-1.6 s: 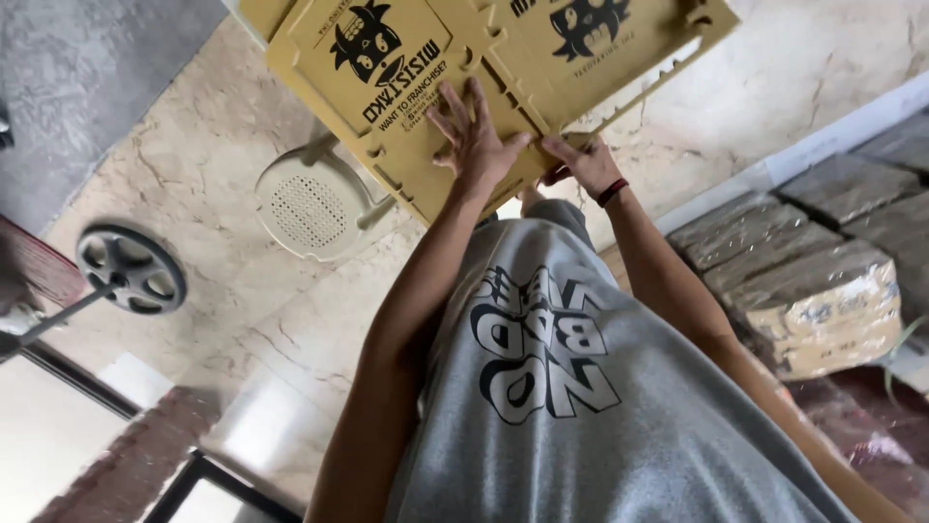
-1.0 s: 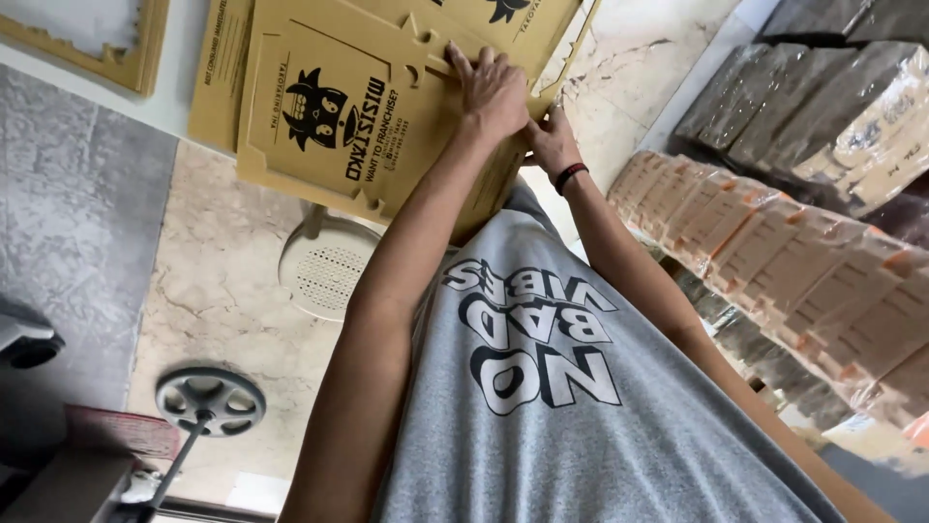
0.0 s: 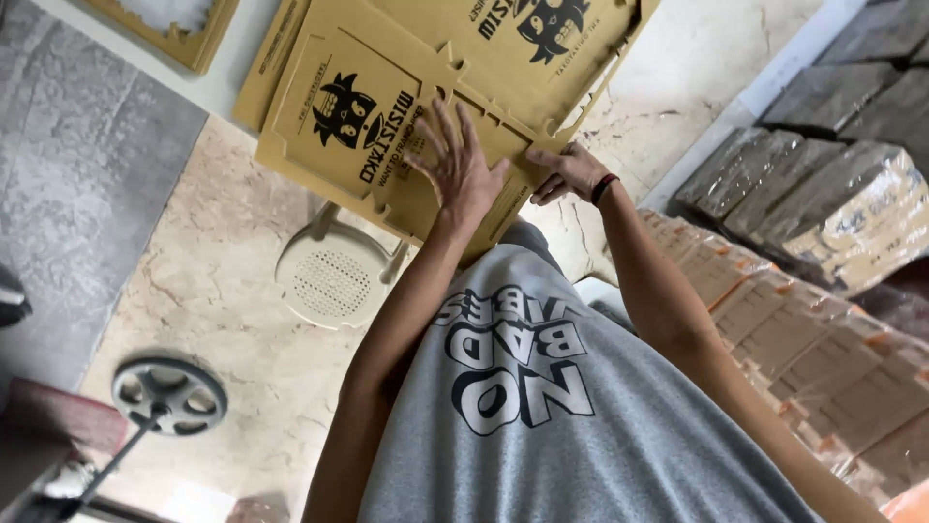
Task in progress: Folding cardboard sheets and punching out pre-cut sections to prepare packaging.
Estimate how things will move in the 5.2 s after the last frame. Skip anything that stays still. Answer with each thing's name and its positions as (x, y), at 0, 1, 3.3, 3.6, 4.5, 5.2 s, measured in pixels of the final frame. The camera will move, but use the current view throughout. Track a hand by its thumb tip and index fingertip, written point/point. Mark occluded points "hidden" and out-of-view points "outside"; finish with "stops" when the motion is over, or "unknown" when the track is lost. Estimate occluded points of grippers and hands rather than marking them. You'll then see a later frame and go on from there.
printed die-cut cardboard sheets: (450, 76) (460, 55) (467, 54) stops
left hand: (514, 156)/(459, 95) (513, 172)/(467, 114) (743, 302)/(763, 263) outside outside outside
right hand: (528, 154)/(531, 168) (524, 155)/(531, 177) outside outside outside outside

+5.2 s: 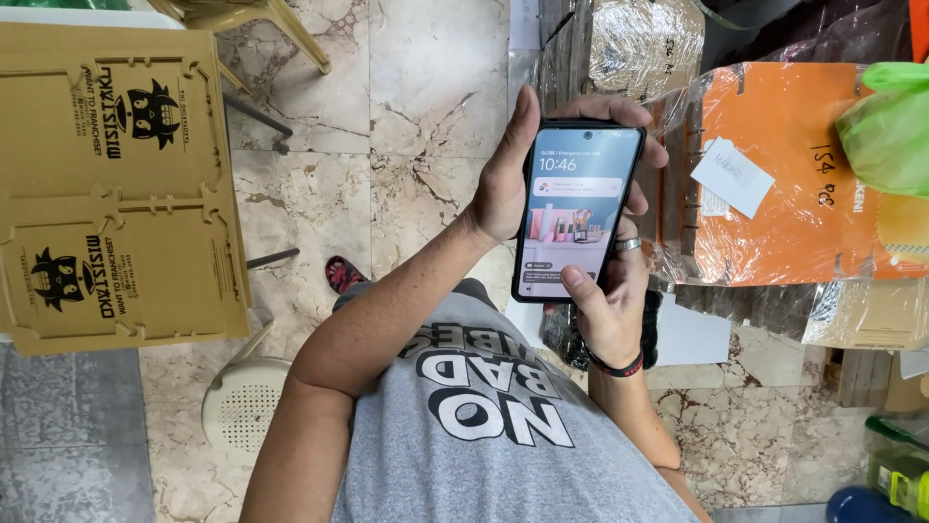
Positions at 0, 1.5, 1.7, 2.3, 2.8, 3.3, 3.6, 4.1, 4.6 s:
printed die-cut cardboard sheets: (105, 189) (105, 189) (105, 189) (112, 281) (107, 280) (118, 265) (122, 267) (115, 255) (102, 240)
left hand: (529, 89)/(639, 126) (266, 338)/(262, 317) (222, 334)/(203, 291) (213, 305)/(212, 247) (226, 297)/(211, 245) (210, 298)/(229, 239) (221, 286)/(234, 235) (265, 281)/(208, 228) (244, 288)/(202, 229)
right hand: (571, 269)/(594, 214) (540, 186)/(534, 182) (290, 314)/(300, 305) (209, 304)/(239, 320) (213, 297)/(230, 325) (244, 300)/(247, 325) (253, 291)/(251, 312) (240, 290)/(239, 310) (238, 287)/(242, 320)

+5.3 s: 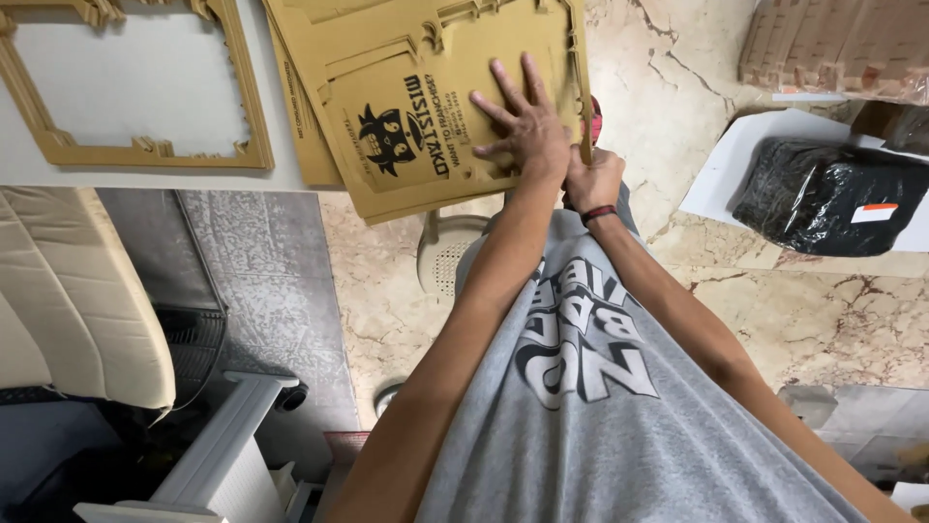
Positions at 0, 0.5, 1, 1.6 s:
printed die-cut cardboard sheets: (428, 70) (418, 31) (428, 25) (430, 25)
left hand: (548, 146)/(525, 59) (588, 108)/(558, 98) (599, 122)/(577, 127) (579, 123)/(578, 152)
right hand: (575, 134)/(591, 175) (568, 153)/(560, 180) (644, 179)/(648, 168) outside

